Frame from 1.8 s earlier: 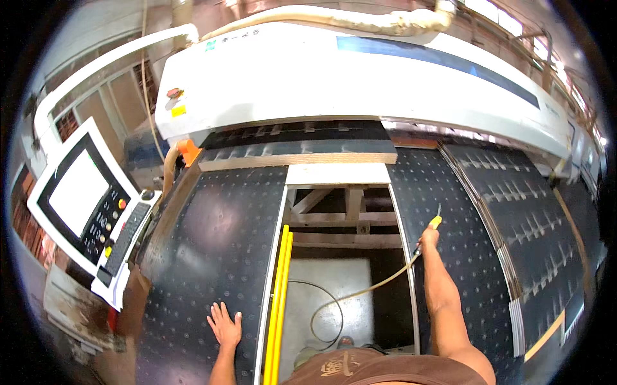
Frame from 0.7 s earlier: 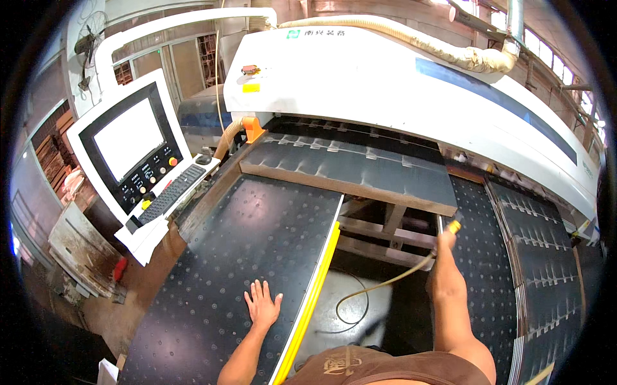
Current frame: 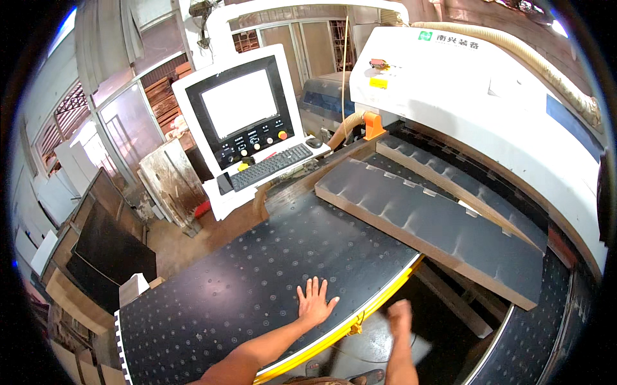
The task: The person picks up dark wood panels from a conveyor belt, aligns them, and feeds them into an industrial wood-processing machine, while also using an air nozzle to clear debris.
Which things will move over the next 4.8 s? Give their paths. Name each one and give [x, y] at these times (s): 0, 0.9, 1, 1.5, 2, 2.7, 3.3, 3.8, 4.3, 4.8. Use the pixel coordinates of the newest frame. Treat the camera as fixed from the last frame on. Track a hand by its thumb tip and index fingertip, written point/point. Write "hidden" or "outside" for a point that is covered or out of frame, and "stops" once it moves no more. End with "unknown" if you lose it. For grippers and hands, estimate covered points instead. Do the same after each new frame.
long dark wood panel stack: [426, 226] [448, 295] [438, 327] outside hidden hidden hidden hidden hidden hidden
left hand: [331, 300]/[318, 282] [325, 283]/[316, 267] [310, 265]/[301, 252] [242, 264]/[242, 264] [224, 305]/[227, 307] outside outside unknown
right hand: [399, 305]/[394, 309] [445, 319]/[438, 321] [431, 347]/[424, 348] outside unknown

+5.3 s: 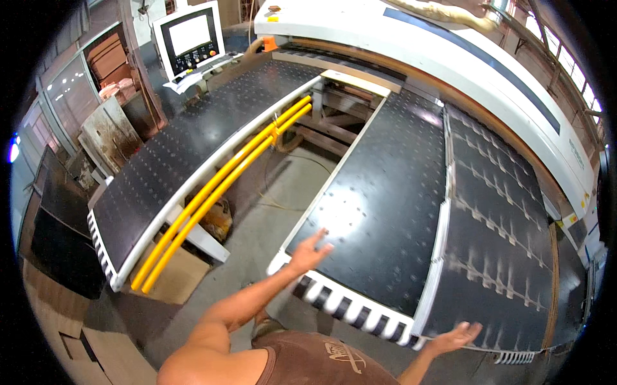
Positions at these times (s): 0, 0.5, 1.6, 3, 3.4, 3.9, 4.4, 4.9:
yellow air nozzle with hose: [275, 130] [275, 130] [376, 113] [357, 100] [282, 139] [285, 130] stops
long dark wood panel stack: [337, 65] [337, 65] [337, 65] [337, 65] [337, 65] [337, 65] [356, 83] [351, 80]
left hand: [332, 247]/[325, 229] [220, 176]/[208, 159] [231, 129]/[225, 122] [231, 133]/[224, 125] [223, 132]/[214, 127] [277, 108]/[270, 101] [313, 92]/[306, 84] [311, 91]/[304, 83]
right hand: [462, 324]/[475, 324] [343, 201]/[362, 198] [379, 124]/[375, 127] [363, 109]/[367, 117] [280, 146]/[281, 148] [373, 114]/[377, 116] [412, 98]/[413, 104] [405, 103]/[405, 109]

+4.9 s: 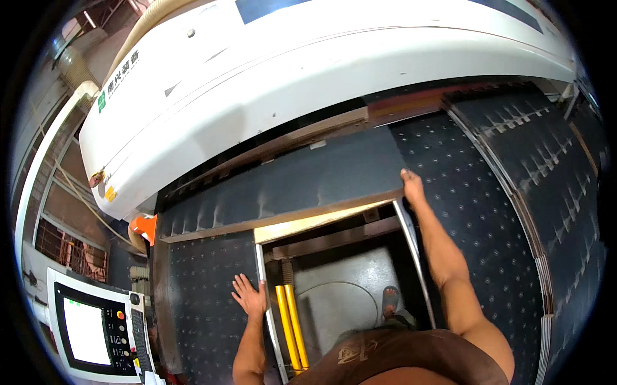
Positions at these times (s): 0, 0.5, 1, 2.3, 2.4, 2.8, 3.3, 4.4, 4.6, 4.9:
long dark wood panel stack: [280, 190] [292, 222] [339, 277] [468, 323] [474, 325] [504, 331] [519, 318] [503, 239] stops
long dark wood panel stack: [270, 149] [270, 149] [270, 149] [270, 149] [270, 149] [270, 149] [270, 149] [270, 149] [274, 154] [281, 161]
left hand: [261, 284]/[240, 277] [287, 261]/[299, 257] [372, 329]/[367, 323] [440, 336]/[412, 321] [451, 333]/[422, 317] [493, 309]/[469, 293] [500, 311]/[481, 291] [310, 222]/[294, 209] [314, 181]/[297, 173] [319, 178]/[303, 171]
right hand: [400, 171]/[401, 172] [416, 273]/[424, 264] [492, 310]/[486, 307] outside outside unknown

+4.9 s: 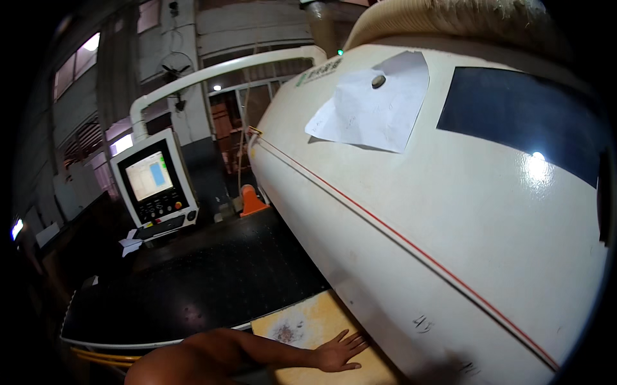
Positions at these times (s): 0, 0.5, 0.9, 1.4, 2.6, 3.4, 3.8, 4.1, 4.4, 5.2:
long dark wood panel stack: [356, 306] [349, 332] [343, 352] [224, 320] [182, 300] [182, 300] [182, 300] [182, 300] [182, 300] [177, 292]
narrow dark wood offcut strip: hidden hidden outside [255, 359] outside [60, 296] [27, 225] hidden hidden hidden
left hand: [360, 365]/[367, 342] [345, 332]/[344, 318] outside/[296, 372] [180, 346]/[189, 327] outside [63, 301]/[69, 304] [40, 279]/[40, 270] [74, 336]/[74, 328] [82, 336]/[82, 326] [110, 322]/[111, 310]
right hand: [510, 329]/[512, 330] [508, 348]/[507, 347] outside outside unknown

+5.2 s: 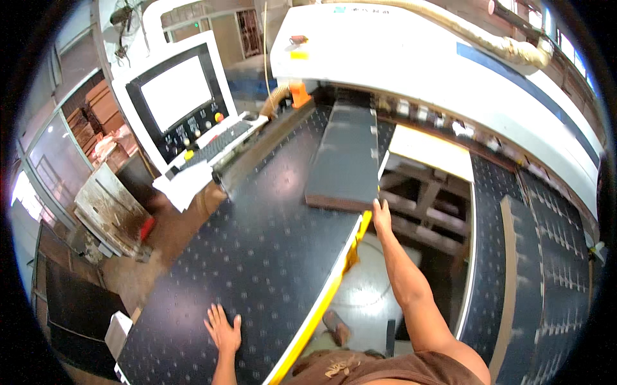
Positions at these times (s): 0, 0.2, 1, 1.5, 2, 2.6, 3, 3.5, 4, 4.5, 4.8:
long dark wood panel stack: [521, 289] [521, 289] [521, 289] [521, 289] [521, 289] [521, 289] [521, 289] [521, 289] [469, 332] [474, 302] [456, 262]
long dark wood panel stack: [345, 154] [340, 149] [304, 143] [311, 130] [312, 124] stops
left hand: [240, 316]/[218, 305] [235, 319]/[217, 306] [268, 199]/[255, 203] [279, 178]/[264, 183] [300, 154]/[286, 158] [303, 154]/[288, 158] [296, 155]/[279, 163] [375, 173]/[360, 168] [499, 206]/[489, 198] [499, 196]/[491, 192] [447, 165]/[430, 161]
right hand: [377, 202]/[384, 200] [368, 201]/[376, 197] [340, 127]/[350, 128] [336, 119]/[347, 120] [346, 107]/[349, 111] [348, 107]/[350, 112] [344, 137]/[349, 131] [491, 257]/[497, 256] unknown

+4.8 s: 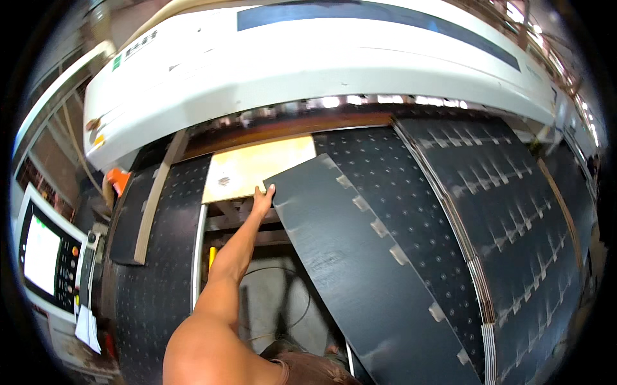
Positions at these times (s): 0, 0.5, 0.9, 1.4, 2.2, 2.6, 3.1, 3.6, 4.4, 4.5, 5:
long dark wood panel stack: [362, 265] [273, 233] [240, 214] [218, 213] [183, 211] [173, 204] [178, 201] [179, 205] [181, 203] [179, 201] [178, 206]
left hand: [278, 187]/[261, 189] [269, 236]/[248, 228] [278, 300]/[277, 295] [223, 291]/[223, 288] [174, 308]/[169, 313] [168, 297]/[169, 303] [168, 267]/[167, 275] [167, 258]/[165, 267] [124, 261]/[131, 264] [123, 263]/[131, 263] [136, 261]/[140, 268]
right hand: outside [403, 340]/[404, 338] [318, 308]/[330, 301] [288, 268]/[286, 266] [231, 174]/[246, 165] [211, 164]/[224, 158] [211, 153]/[217, 157] [216, 138]/[223, 138] [226, 138]/[227, 140] [226, 138]/[228, 138] [228, 144]/[231, 144]

